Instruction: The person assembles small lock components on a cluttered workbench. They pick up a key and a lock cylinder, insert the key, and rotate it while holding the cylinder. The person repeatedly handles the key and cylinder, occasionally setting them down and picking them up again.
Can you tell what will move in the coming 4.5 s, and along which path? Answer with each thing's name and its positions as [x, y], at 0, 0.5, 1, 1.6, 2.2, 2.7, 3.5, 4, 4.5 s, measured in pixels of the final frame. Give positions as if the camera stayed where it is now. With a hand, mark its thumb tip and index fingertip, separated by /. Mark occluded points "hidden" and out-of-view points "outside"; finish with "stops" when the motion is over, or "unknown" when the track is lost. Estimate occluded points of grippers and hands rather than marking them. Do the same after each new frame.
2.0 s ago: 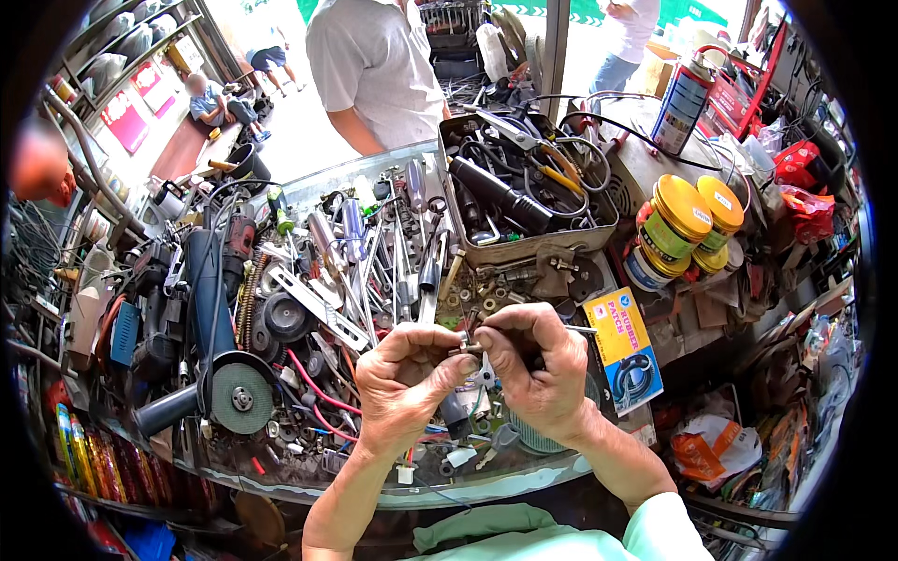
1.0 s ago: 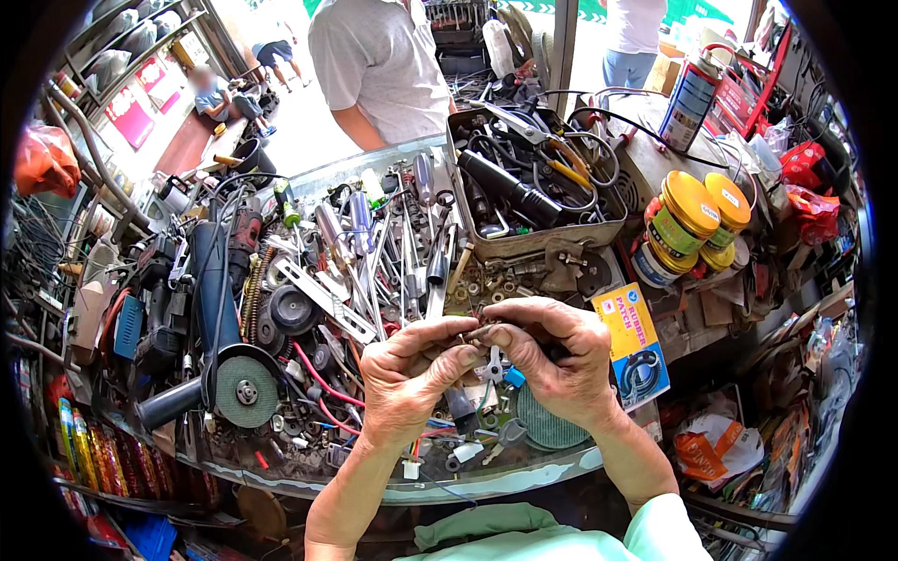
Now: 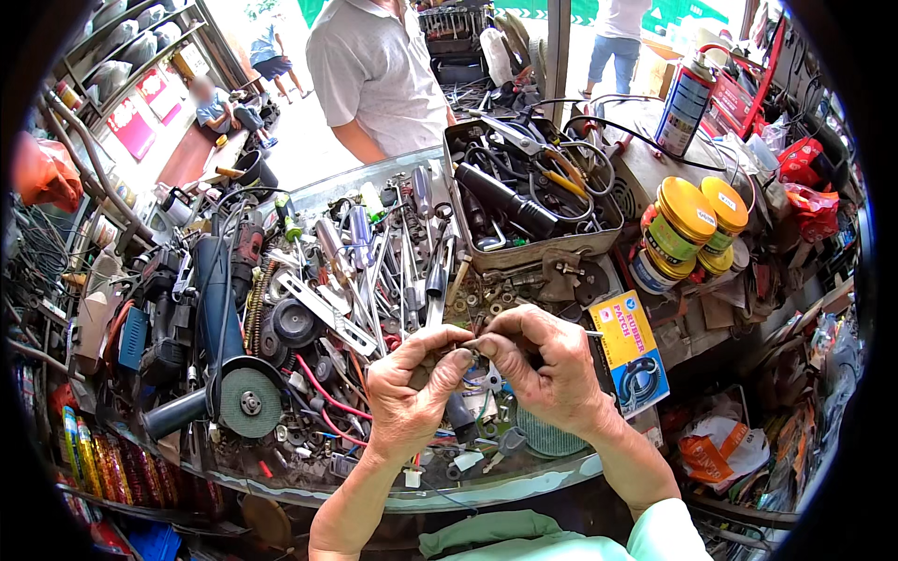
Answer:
right hand: [485, 345]/[494, 336] [483, 341]/[495, 344] [485, 338]/[498, 353] [488, 331]/[488, 345] [493, 326]/[493, 357] [490, 328]/[485, 344] [497, 323]/[486, 352] [491, 327]/[479, 359] [482, 338]/[478, 357]

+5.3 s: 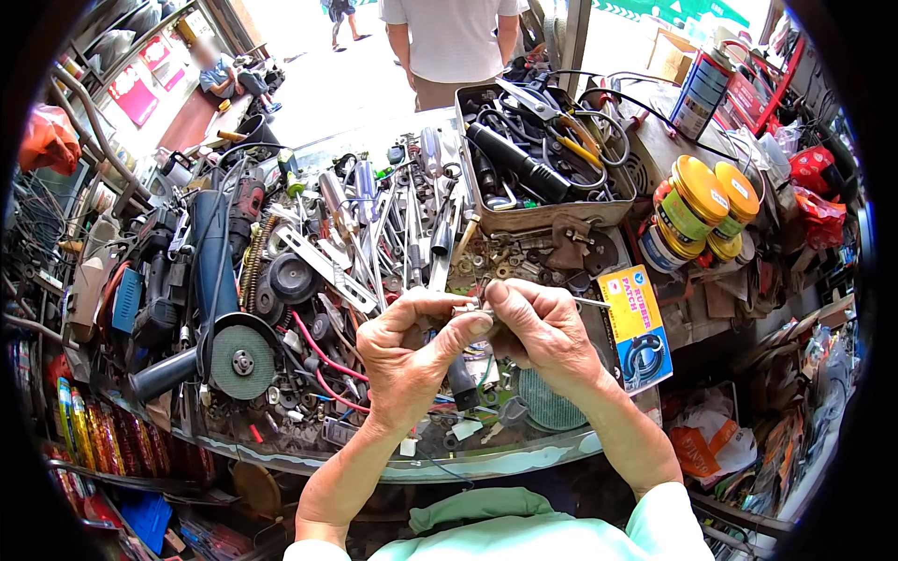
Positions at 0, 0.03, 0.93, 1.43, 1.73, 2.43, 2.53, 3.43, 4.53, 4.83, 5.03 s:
small metal lock cylinder: [469, 309] [470, 309] [476, 310] [456, 298] [473, 303] [481, 311] [489, 304] [455, 312] [382, 294] [409, 331] [412, 336]
left hand: [477, 322]/[464, 302] [478, 323]/[465, 304] [484, 332]/[471, 287] [456, 295]/[441, 277] [469, 316]/[467, 300] [471, 307]/[469, 298] [481, 310]/[480, 318] [437, 306]/[448, 331] [356, 280]/[385, 292] [387, 328]/[403, 314] [391, 336]/[404, 325]
right hand: [499, 285]/[484, 330] [499, 284]/[485, 333] [497, 292]/[485, 316] [515, 278]/[499, 295] [493, 298]/[489, 307] [494, 301]/[497, 304] [497, 302]/[500, 307] [475, 314]/[477, 308] [616, 213]/[553, 233] [571, 235]/[537, 248] [494, 301]/[497, 287]

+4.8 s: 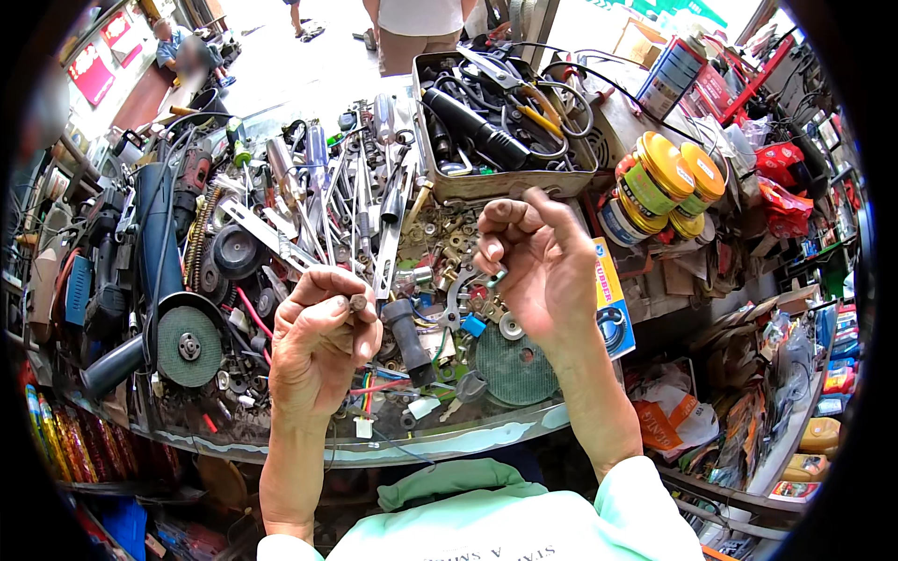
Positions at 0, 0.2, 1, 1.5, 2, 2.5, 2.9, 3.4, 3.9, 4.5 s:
small metal lock cylinder: [358, 303] [361, 308] [346, 285] [352, 287] [355, 294] [356, 296] [355, 292] [338, 277] [352, 277] [383, 293]
left hand: [335, 300]/[352, 285] [339, 308]/[353, 297] [340, 284]/[359, 270] [339, 284]/[360, 284] [345, 292]/[362, 287] [347, 294]/[365, 292] [345, 294]/[364, 282] [328, 277]/[338, 251] [351, 286]/[347, 253] [380, 308]/[371, 281]
right hand: [532, 202]/[495, 214] [448, 271]/[451, 256] [467, 239]/[455, 232] [451, 290]/[467, 277] [455, 273]/[460, 248] [458, 264]/[461, 250] [456, 251]/[472, 245] [508, 242]/[501, 223] [436, 289]/[431, 274] [455, 243]/[444, 262]

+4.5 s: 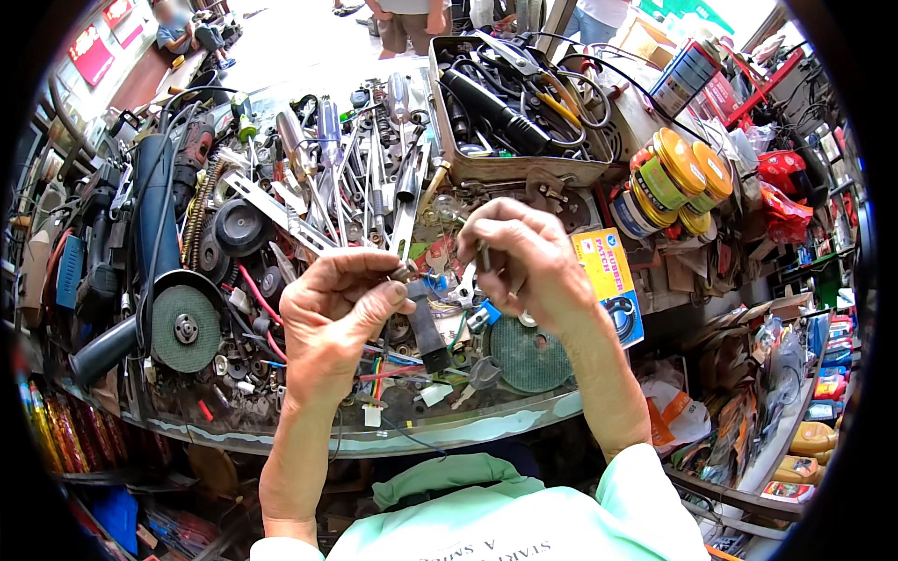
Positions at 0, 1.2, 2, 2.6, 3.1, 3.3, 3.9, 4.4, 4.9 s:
small metal lock cylinder: [401, 273] [414, 287] [412, 290] [406, 284] [411, 286] [408, 284] [404, 276] [405, 278] [397, 282]
small metal key: [484, 257] [429, 285] [426, 286] [421, 281] [427, 283] [424, 281] stops
left hand: [398, 289]/[388, 261] [411, 301]/[398, 280] [411, 300]/[396, 285] [407, 294]/[392, 280] [408, 295]/[396, 282] [407, 293]/[395, 280] [402, 287]/[389, 273] [405, 288]/[392, 272] [396, 281]/[399, 283]
right hand: [479, 225]/[465, 244] [424, 272]/[418, 291] [424, 283]/[418, 297] [430, 265]/[421, 280] [428, 268]/[424, 287] [429, 274]/[428, 292] [426, 279]/[421, 275] [429, 273]/[423, 271] [434, 278]/[426, 266]

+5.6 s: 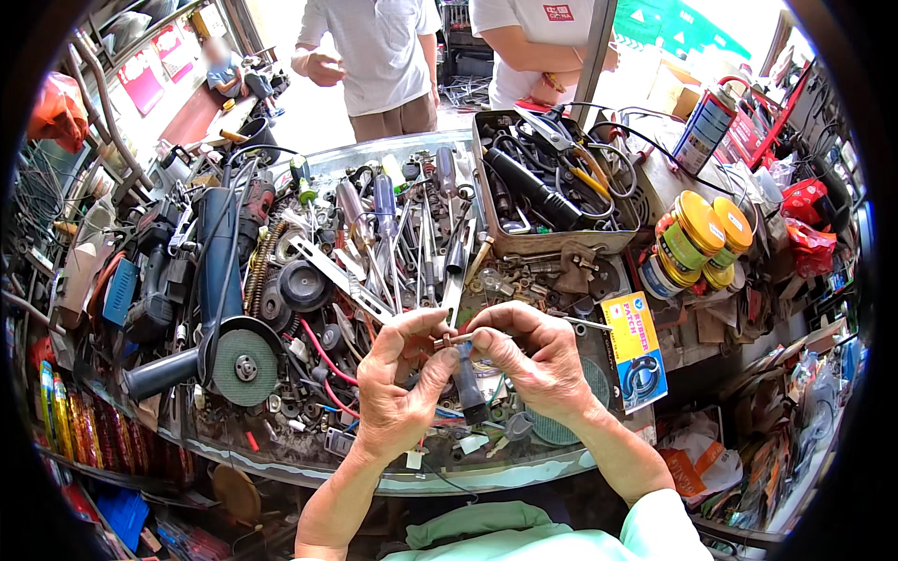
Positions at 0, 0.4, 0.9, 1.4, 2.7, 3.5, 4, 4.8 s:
small metal lock cylinder: [443, 344] [449, 341] [444, 341] [442, 344] [443, 344] [421, 328] [427, 334] [495, 357]
small metal key: [466, 337] [468, 336] [467, 337] [464, 341] [463, 340] [516, 286] [520, 273] [488, 313]
left hand: [445, 345]/[442, 315] [450, 344]/[455, 331] [448, 346]/[436, 315] [441, 342]/[432, 317] [434, 340]/[434, 319] [412, 328]/[407, 308] [413, 329]/[418, 318] [493, 374]/[488, 361]
right hand: [478, 339]/[471, 330] [478, 338]/[472, 329] [480, 340]/[473, 330] [475, 342]/[470, 334] [478, 342]/[472, 333] [534, 293]/[515, 282] [542, 283]/[519, 291] [511, 313]/[472, 320]

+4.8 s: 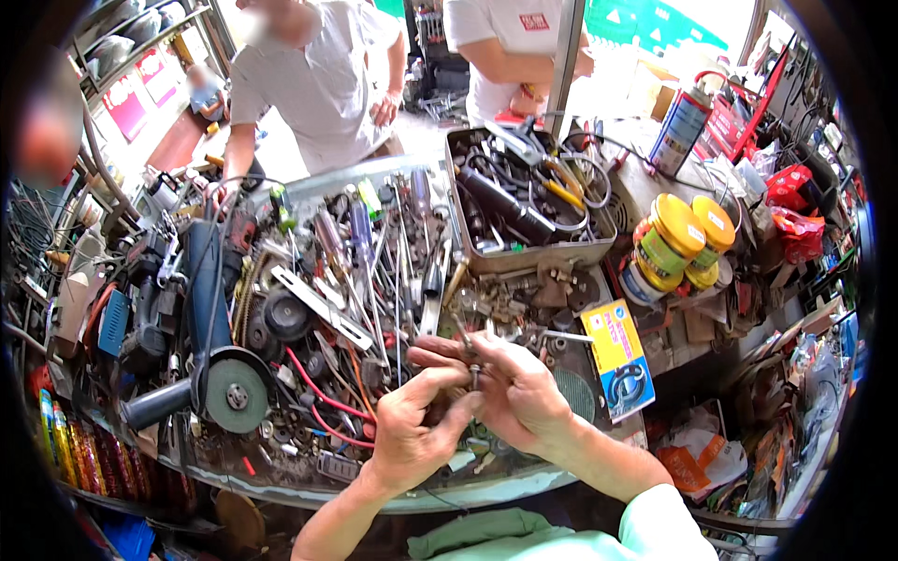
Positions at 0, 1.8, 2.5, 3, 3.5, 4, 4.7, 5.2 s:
small metal lock cylinder: [473, 379] [431, 369] hidden hidden [455, 356] [457, 346] stops
small metal key: [463, 337] [485, 328] [499, 306] [465, 342] [469, 356] [471, 352] [467, 356] [486, 319]
left hand: [471, 395]/[466, 382] [433, 373]/[428, 368] [492, 398]/[487, 385] [490, 408]/[490, 392] [447, 360]/[459, 347] [439, 353]/[449, 338] [455, 358]/[453, 333] [457, 362]/[452, 339]
right hand: [485, 335]/[448, 344] [495, 321]/[494, 335] [513, 310]/[511, 311] [479, 350]/[477, 344] [469, 369]/[473, 354] [477, 362]/[480, 345] [473, 360]/[476, 351] [498, 333]/[503, 324]

